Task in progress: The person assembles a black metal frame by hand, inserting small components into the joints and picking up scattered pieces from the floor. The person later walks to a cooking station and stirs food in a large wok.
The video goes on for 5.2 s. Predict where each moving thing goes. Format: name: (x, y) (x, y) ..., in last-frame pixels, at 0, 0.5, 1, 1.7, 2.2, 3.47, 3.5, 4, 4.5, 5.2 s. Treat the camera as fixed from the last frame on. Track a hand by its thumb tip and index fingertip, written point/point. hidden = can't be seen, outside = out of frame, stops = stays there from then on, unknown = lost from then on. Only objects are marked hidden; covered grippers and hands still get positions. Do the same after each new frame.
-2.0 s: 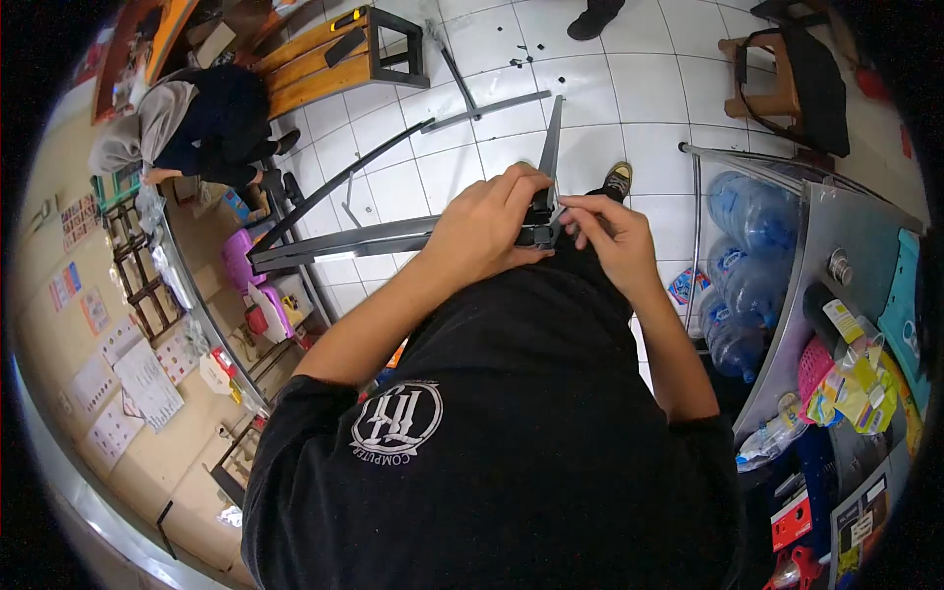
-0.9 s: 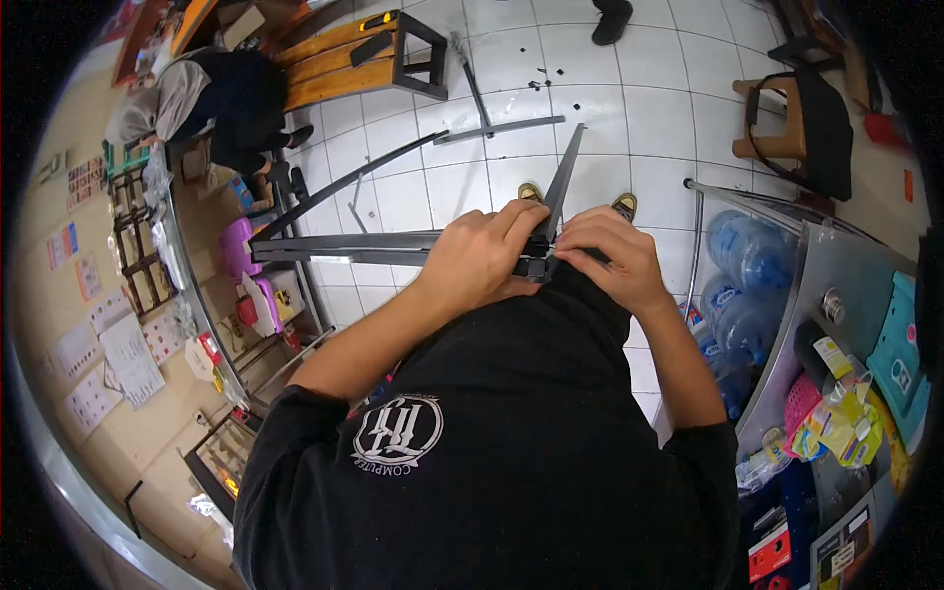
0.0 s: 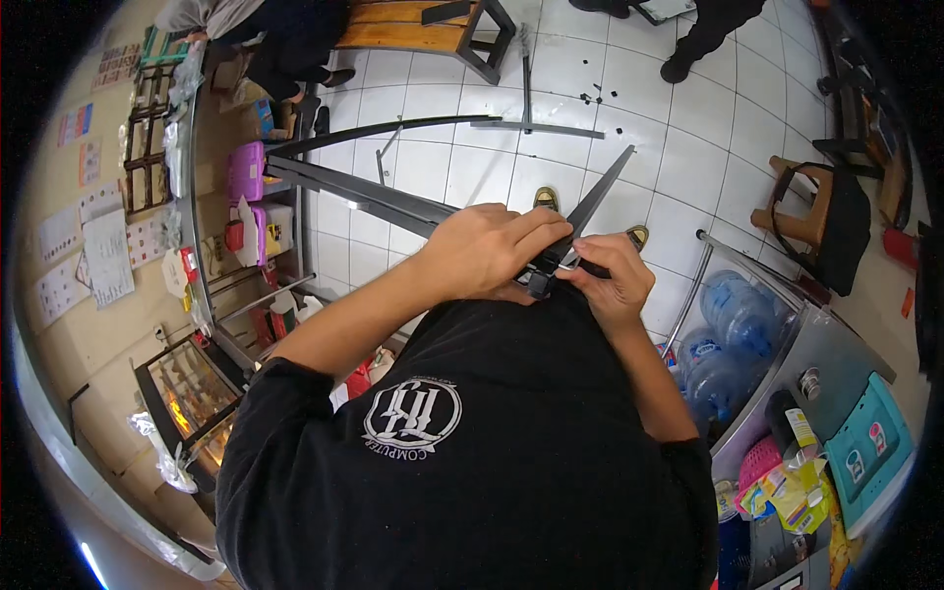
black metal folding frame: (381, 201) (411, 214) (424, 212) (432, 217) (425, 215) (423, 210) (421, 211) (414, 261) (388, 242) (369, 289)
left hand: (521, 296)/(566, 230) (559, 283)/(590, 225) (591, 267)/(597, 243) (608, 276)/(611, 255) (568, 299)/(591, 253) (562, 281)/(554, 229) (547, 275)/(542, 230) (451, 251)/(432, 231) (420, 279)/(378, 282) (433, 335)/(409, 338)
right hand: (560, 270)/(580, 251) (600, 258)/(600, 287) (623, 279)/(619, 289) (638, 285)/(645, 285) (597, 294)/(601, 284) (671, 358)/(668, 360) (673, 345)/(670, 348) (682, 187)/(681, 191) (663, 148)/(663, 154) (609, 121)/(597, 107)

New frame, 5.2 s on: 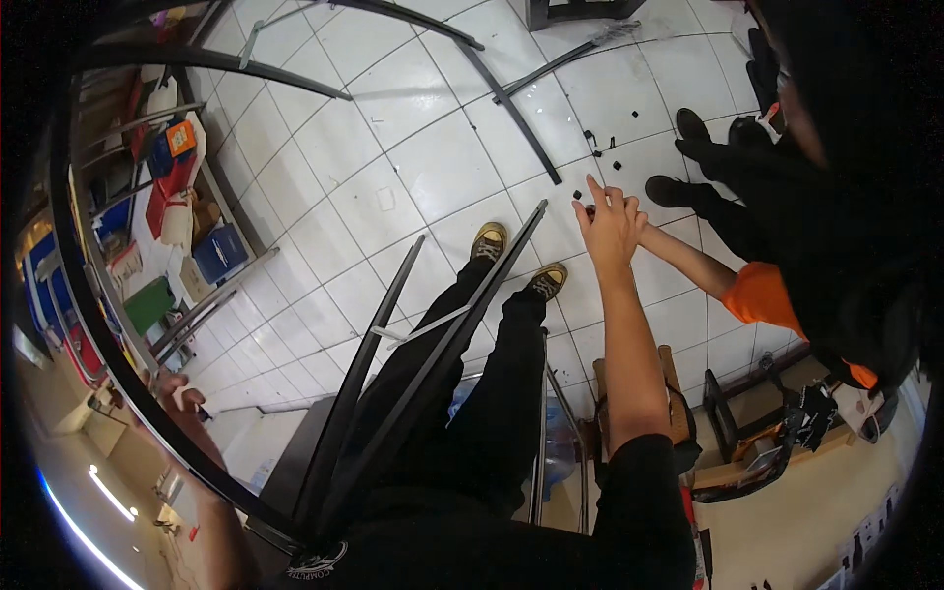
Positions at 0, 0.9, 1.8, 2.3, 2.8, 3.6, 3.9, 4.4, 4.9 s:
black metal folding frame: (100, 339) (223, 252) (239, 295) (183, 433) (183, 433) (188, 362) (176, 377) (172, 406) (114, 393)
small black plastic end cap: (590, 211) (675, 415) (355, 500) (369, 538) (371, 556) (346, 523) (334, 544) (325, 563) hidden
left hand: (159, 426)/(142, 380) (289, 428)/(268, 404) (350, 482)/(367, 434) (304, 506)/(277, 469) (378, 558)/(385, 545) (382, 487)/(353, 453) (378, 512)/(344, 477) (350, 534)/(318, 501) (245, 556)/(261, 533)
right hand: (574, 208)/(582, 182) (656, 421)/(678, 409) (367, 508)/(351, 497) (379, 542)/(367, 540) (379, 565)/(354, 564) (358, 525)/(339, 526) (351, 550)/(334, 552) (343, 577)/(315, 570) (267, 587)/(275, 578)

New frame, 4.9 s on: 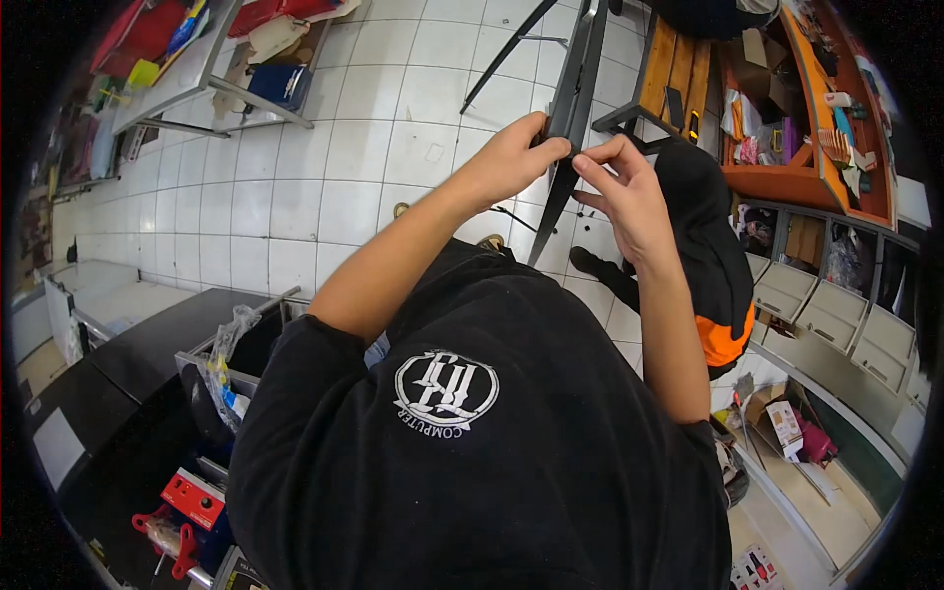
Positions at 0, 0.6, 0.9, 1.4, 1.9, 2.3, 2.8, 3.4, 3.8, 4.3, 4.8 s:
black metal folding frame: (581, 59) (581, 80) (577, 88) (584, 88) (582, 109) stops
small silver hex key: hidden hidden hidden hidden hidden (345, 204) (346, 200) (346, 221) (344, 221) (344, 187) (351, 173)
thin metal bolt: hidden hidden hidden hidden hidden (475, 110) (465, 151) hidden hidden hidden hidden
left hand: (567, 143)/(561, 151) (559, 192)/(546, 191) (530, 246)/(533, 229) (469, 196)/(510, 170) (379, 123)/(382, 128) (344, 202)/(345, 208) (340, 198)/(344, 203) (339, 215)/(340, 220) (341, 215)/(341, 219) (339, 190)/(341, 193) (352, 158)/(348, 157)
right hand: (577, 162)/(585, 163) (562, 210)/(573, 184) (544, 253)/(552, 235) (530, 234)/(539, 221) (374, 128)/(380, 122) (472, 121)/(478, 119) (466, 152)/(471, 154) (458, 167)/(461, 175) (436, 173)/(441, 179) (351, 188)/(350, 192) (346, 170)/(340, 171)

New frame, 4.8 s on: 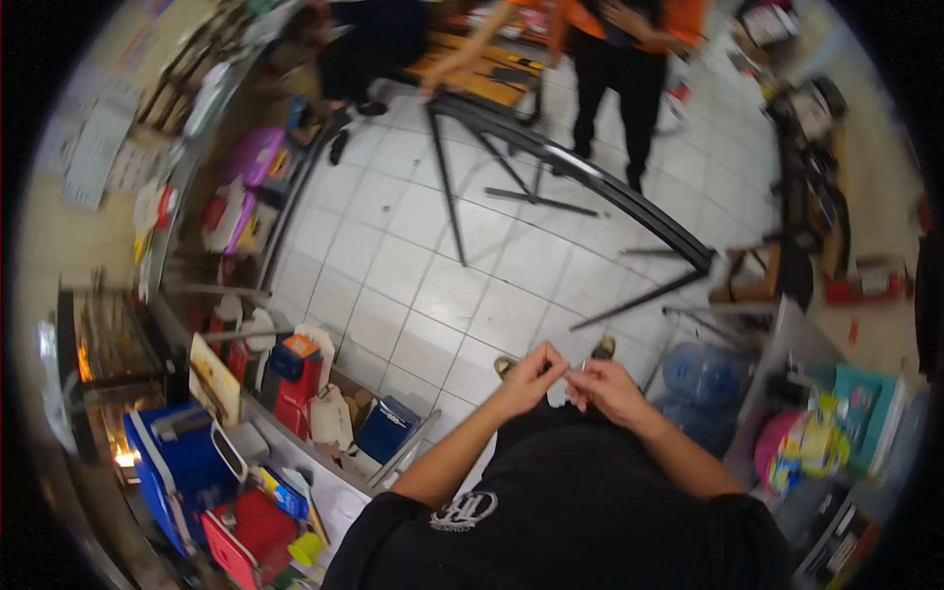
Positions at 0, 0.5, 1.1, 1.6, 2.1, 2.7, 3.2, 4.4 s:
black metal folding frame: (575, 165) (575, 165) (558, 194) (549, 186) (554, 182) (561, 196) stops
small silver hex key: (577, 369) (711, 290) (708, 289) hidden hidden hidden (704, 282) hidden
left hand: (562, 365)/(558, 369) (696, 308)/(703, 263) (674, 297)/(674, 254) (670, 293)/(676, 253) (675, 296)/(677, 257) (676, 304)/(677, 257) (686, 290)/(685, 247) (666, 298)/(698, 254)
right hand: (575, 372)/(569, 379) (716, 300)/(709, 302) (700, 279)/(694, 283) (700, 276)/(690, 282) (700, 277)/(705, 299) (694, 283)/(710, 301) (708, 282)/(696, 291) (688, 289)/(690, 285)

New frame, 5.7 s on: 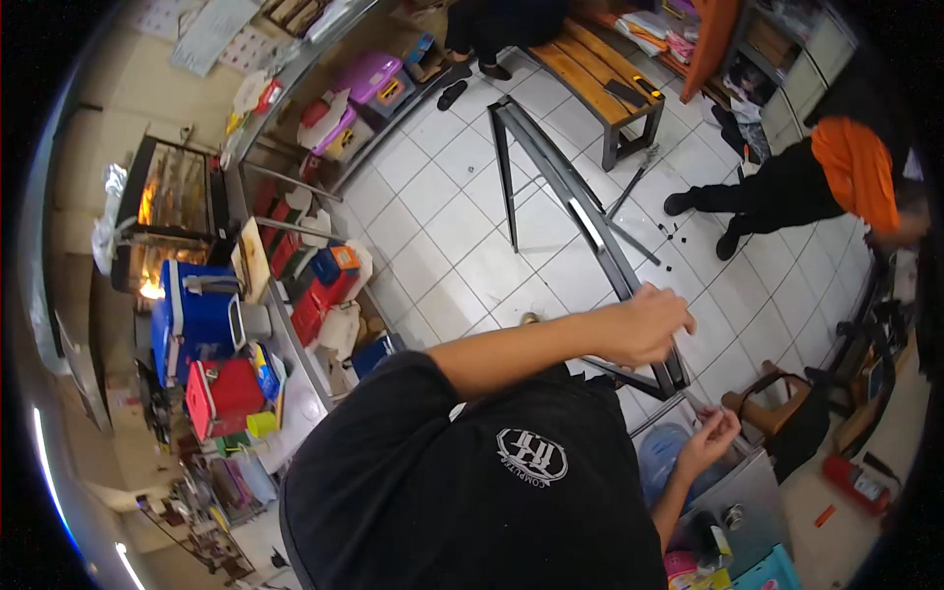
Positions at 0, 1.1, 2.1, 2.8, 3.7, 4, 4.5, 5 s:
black metal folding frame: (590, 229) (566, 181) (566, 202) (567, 212) (567, 209) (571, 215) (572, 218) (565, 222)
left hand: (662, 348)/(676, 329) (528, 131)/(542, 139) (500, 109)/(498, 110) (495, 119)/(491, 118) stops
right hand: (719, 413)/(722, 408) (527, 117)/(529, 123) (534, 142)/(549, 147) (517, 149)/(542, 150) (516, 148)/(540, 149) (514, 160)/(534, 145) stops

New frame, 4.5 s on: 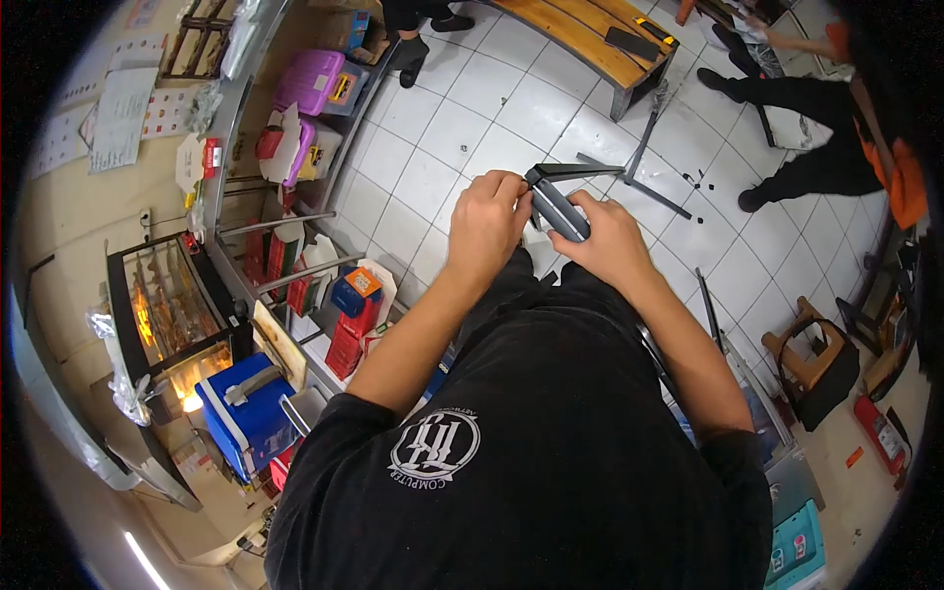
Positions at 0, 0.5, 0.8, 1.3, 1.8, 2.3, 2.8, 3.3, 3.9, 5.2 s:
black metal folding frame: (637, 317) (628, 314) (630, 316) (630, 320) (624, 318) (627, 319) (608, 316) (589, 320) (572, 332) (571, 329)
left hand: (527, 197)/(522, 185) (526, 196)/(520, 191) (522, 187)/(514, 177) (525, 197)/(521, 192) (524, 210)/(523, 204) (519, 203)/(510, 191) (502, 230)/(492, 217) (488, 256)/(475, 244) (471, 287)/(459, 277) (463, 285)/(450, 276)
right hand: (558, 235)/(572, 208) (551, 236)/(569, 212) (553, 235)/(570, 214) (552, 246)/(562, 222) (552, 252)/(567, 231) (547, 238)/(568, 223) (531, 222)/(523, 243) (522, 230)/(519, 199) (501, 254)/(492, 219) (496, 254)/(505, 238)

